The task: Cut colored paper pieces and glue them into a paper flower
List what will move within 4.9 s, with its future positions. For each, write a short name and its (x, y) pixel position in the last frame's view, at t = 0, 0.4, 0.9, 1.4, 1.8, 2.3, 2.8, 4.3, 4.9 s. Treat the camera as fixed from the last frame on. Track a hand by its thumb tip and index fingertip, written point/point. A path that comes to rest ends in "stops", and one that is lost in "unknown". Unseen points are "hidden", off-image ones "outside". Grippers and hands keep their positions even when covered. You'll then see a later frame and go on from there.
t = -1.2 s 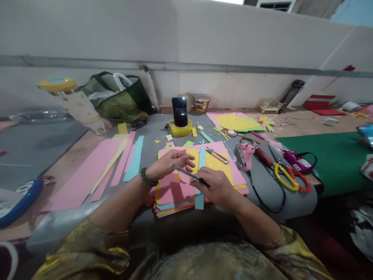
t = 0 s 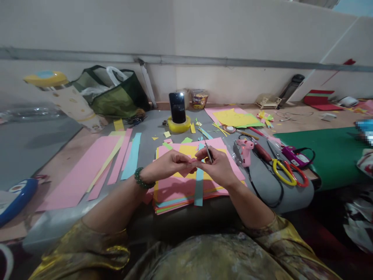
craft knife: (209, 152) (208, 152) (207, 151) (203, 154) (213, 147) (214, 145) (202, 160) (206, 161) (206, 160)
small pink paper piece: (186, 169) (186, 169) (188, 165) (185, 151) (191, 154) (187, 158) (181, 147) stops
left hand: (197, 167)/(194, 174) (198, 166)/(195, 173) (196, 168)/(193, 173) (196, 152)/(195, 157) (194, 151)/(189, 156) (195, 158)/(188, 167) (188, 147)/(184, 152) stops
right hand: (188, 161)/(197, 159) (188, 160)/(196, 159) (187, 160)/(195, 160) (184, 162)/(190, 151) (194, 154)/(199, 146) (201, 151)/(201, 152) (202, 169)/(208, 181) (208, 168)/(206, 175) (207, 168)/(205, 173)

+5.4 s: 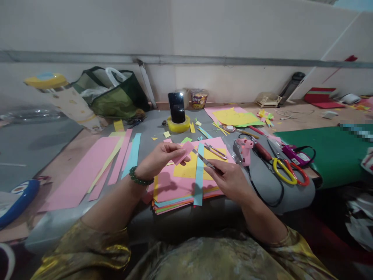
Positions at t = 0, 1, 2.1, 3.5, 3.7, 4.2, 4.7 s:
craft knife: (207, 163) (222, 149) (216, 155) (203, 150) (203, 150) (207, 146) (207, 148)
small pink paper piece: (184, 152) (180, 152) (183, 158) (191, 151) (191, 152) (192, 159) (192, 159)
left hand: (192, 151)/(187, 160) (188, 151)/(184, 160) (184, 158)/(179, 160) (190, 152)/(183, 161) (192, 150)/(186, 160) (195, 154)/(189, 167) (195, 154)/(186, 167)
right hand: (204, 167)/(204, 174) (220, 158)/(218, 162) (217, 165)/(215, 166) (188, 153)/(196, 160) (188, 153)/(196, 160) (189, 149)/(195, 155) (190, 149)/(196, 155)

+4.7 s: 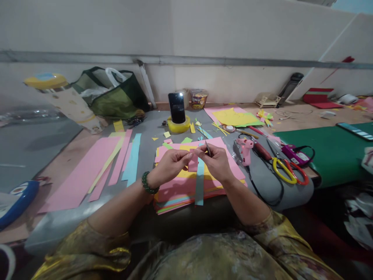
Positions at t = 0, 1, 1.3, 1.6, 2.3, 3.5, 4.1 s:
craft knife: (207, 148) (212, 143) (203, 157) (203, 155) (207, 157) (210, 156) (200, 152)
small pink paper piece: (193, 159) (190, 149) (190, 166) (191, 165) (182, 148) (184, 150) (190, 158)
left hand: (196, 154)/(187, 167) (191, 151)/(184, 159) (198, 166)/(192, 170) (202, 169)/(190, 172) (187, 148)/(184, 152) (190, 151)/(187, 154) (198, 158)/(192, 165)
right hand: (191, 149)/(197, 156) (196, 153)/(199, 158) (193, 165)/(200, 171) (196, 161)/(208, 168) (213, 162)/(204, 156) (216, 160)/(209, 153) (206, 159)/(200, 151)

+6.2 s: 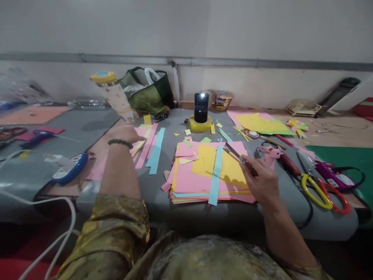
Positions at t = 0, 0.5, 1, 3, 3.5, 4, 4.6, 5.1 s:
craft knife: (238, 157) (244, 161) (242, 162) (282, 191) (278, 188) (287, 179) (263, 171) (258, 168)
pale yellow paper sheet: (138, 147) hidden hidden (133, 140) (118, 132) (123, 135) (129, 138) (136, 156)
right hand: (242, 162)/(239, 157) (245, 165)/(242, 160) (244, 166)/(240, 161) (279, 194)/(274, 186) (275, 192)/(270, 184) (285, 182)/(280, 178) (269, 177)/(263, 172) (264, 173)/(260, 167)

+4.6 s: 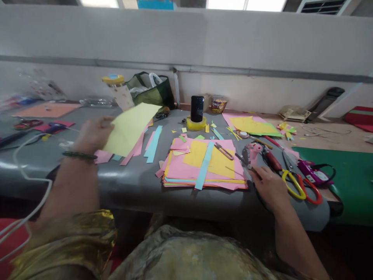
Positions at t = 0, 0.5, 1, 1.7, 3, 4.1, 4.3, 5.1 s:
craft knife: (246, 164) (242, 162) (237, 164) hidden (237, 161) stops
small pink paper piece: (180, 145) (180, 145) (182, 141) (166, 130) (164, 127) (168, 127) (169, 127) (172, 130)
pale yellow paper sheet: (131, 128) (135, 146) stops
small pale yellow paper pieces: (178, 153) (178, 153) (178, 153) (178, 149) (172, 156) (180, 128) (180, 128) (181, 131)
left hand: (113, 126)/(114, 123) (176, 152)/(178, 150) (179, 142)/(180, 147) (168, 131)/(171, 128) (172, 129)/(172, 130) (182, 131)/(174, 134) (183, 131)/(173, 135) (184, 134)/(179, 136)
right hand: (251, 169)/(247, 166) (247, 166)/(245, 162) (244, 168)/(239, 166) (182, 151)/(181, 147) (176, 152)/(176, 156) (180, 131)/(181, 133) (182, 130)/(183, 133) (181, 131)/(185, 136)

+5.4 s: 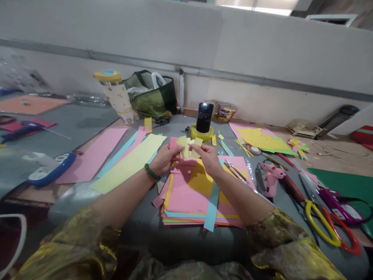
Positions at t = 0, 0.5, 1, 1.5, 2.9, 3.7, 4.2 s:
small pink paper piece: (174, 144) (174, 144) (174, 144) (175, 144) (160, 137) (157, 136) (156, 135)
small pale yellow paper pieces: (189, 146) (189, 145) (189, 146) (189, 146) (169, 134) (167, 133) (166, 133)
left hand: (190, 147)/(180, 151) (191, 148)/(185, 148) (191, 148)/(182, 151) (191, 148)/(182, 152) (178, 140)/(170, 140) (175, 137)/(168, 139) (173, 137)/(167, 140)
right hand: (191, 144)/(191, 152) (192, 144)/(194, 139) (191, 146)/(194, 147) (188, 148)/(193, 148) (177, 127)/(184, 134) unknown

